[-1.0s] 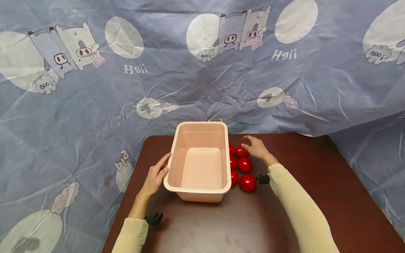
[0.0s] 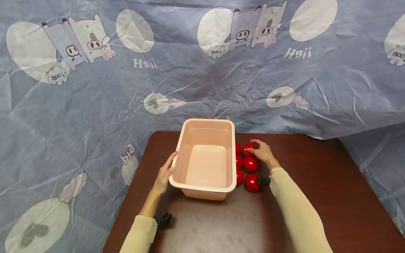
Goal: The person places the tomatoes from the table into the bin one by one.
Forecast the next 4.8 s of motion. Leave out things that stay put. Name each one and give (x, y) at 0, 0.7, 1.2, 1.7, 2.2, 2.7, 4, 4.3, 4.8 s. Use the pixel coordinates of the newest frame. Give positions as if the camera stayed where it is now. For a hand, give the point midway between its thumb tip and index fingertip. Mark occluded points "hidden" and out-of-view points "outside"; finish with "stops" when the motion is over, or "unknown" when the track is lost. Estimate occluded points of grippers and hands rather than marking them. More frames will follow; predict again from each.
red tomato: (248, 150) (249, 150) (249, 149) (250, 147) (250, 144) (249, 141) (247, 135) (246, 132) (245, 127)
right hand: (254, 145) (254, 148) (254, 147) (255, 144) (255, 142) (255, 139) (252, 132) (252, 129) (251, 124)

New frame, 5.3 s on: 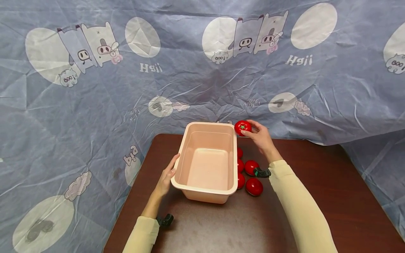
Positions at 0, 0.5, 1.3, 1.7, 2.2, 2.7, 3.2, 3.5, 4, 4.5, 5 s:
red tomato: (243, 128) (237, 125) (228, 122) (223, 122) (220, 123) (209, 161) stops
right hand: (249, 126) (244, 123) (234, 120) (230, 119) (226, 121) (229, 119) (232, 121) (236, 121) (247, 128) (254, 141) (255, 149)

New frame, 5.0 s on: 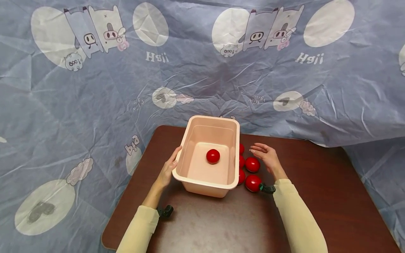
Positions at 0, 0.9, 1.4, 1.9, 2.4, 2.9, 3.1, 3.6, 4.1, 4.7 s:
red tomato: (252, 164) (252, 164) (251, 164) (252, 165) (252, 165) (252, 163) (252, 160) (252, 155) (251, 150) (250, 143)
right hand: (259, 147) (261, 157) (259, 161) (260, 163) (260, 162) (260, 160) (261, 157) (261, 153) (259, 149) (258, 142)

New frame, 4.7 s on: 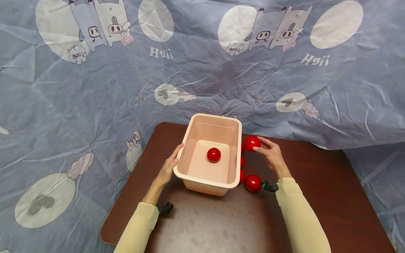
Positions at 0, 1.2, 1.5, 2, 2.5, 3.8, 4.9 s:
red tomato: (252, 143) (251, 134) (251, 131) (246, 128) (244, 122) (225, 120) (203, 148)
right hand: (260, 142) (260, 133) (259, 131) (254, 126) (252, 121) (233, 119) (233, 118)

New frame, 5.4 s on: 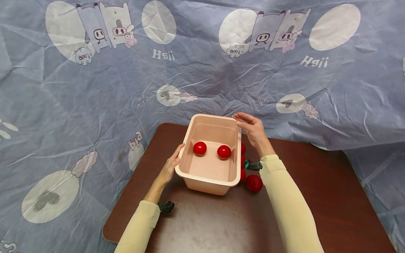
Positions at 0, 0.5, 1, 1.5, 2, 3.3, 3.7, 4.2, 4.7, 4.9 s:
red tomato: (244, 148) (244, 148) (244, 148) (244, 148) (244, 148) (243, 148) (244, 146) (247, 143) (250, 138) (251, 135)
right hand: (242, 118) (254, 122) (255, 131) (250, 136) (248, 139) (246, 146) (247, 145) (255, 140) (259, 135) (260, 132)

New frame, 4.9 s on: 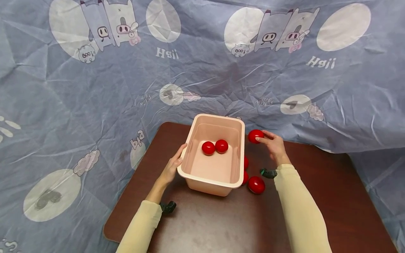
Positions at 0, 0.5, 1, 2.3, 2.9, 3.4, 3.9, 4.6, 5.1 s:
red tomato: (256, 136) (257, 130) (256, 124) (230, 119) (215, 125) (225, 168) stops
right hand: (264, 133) (265, 128) (263, 121) (236, 115) (226, 117) (236, 116) (257, 119) (264, 132) (263, 138)

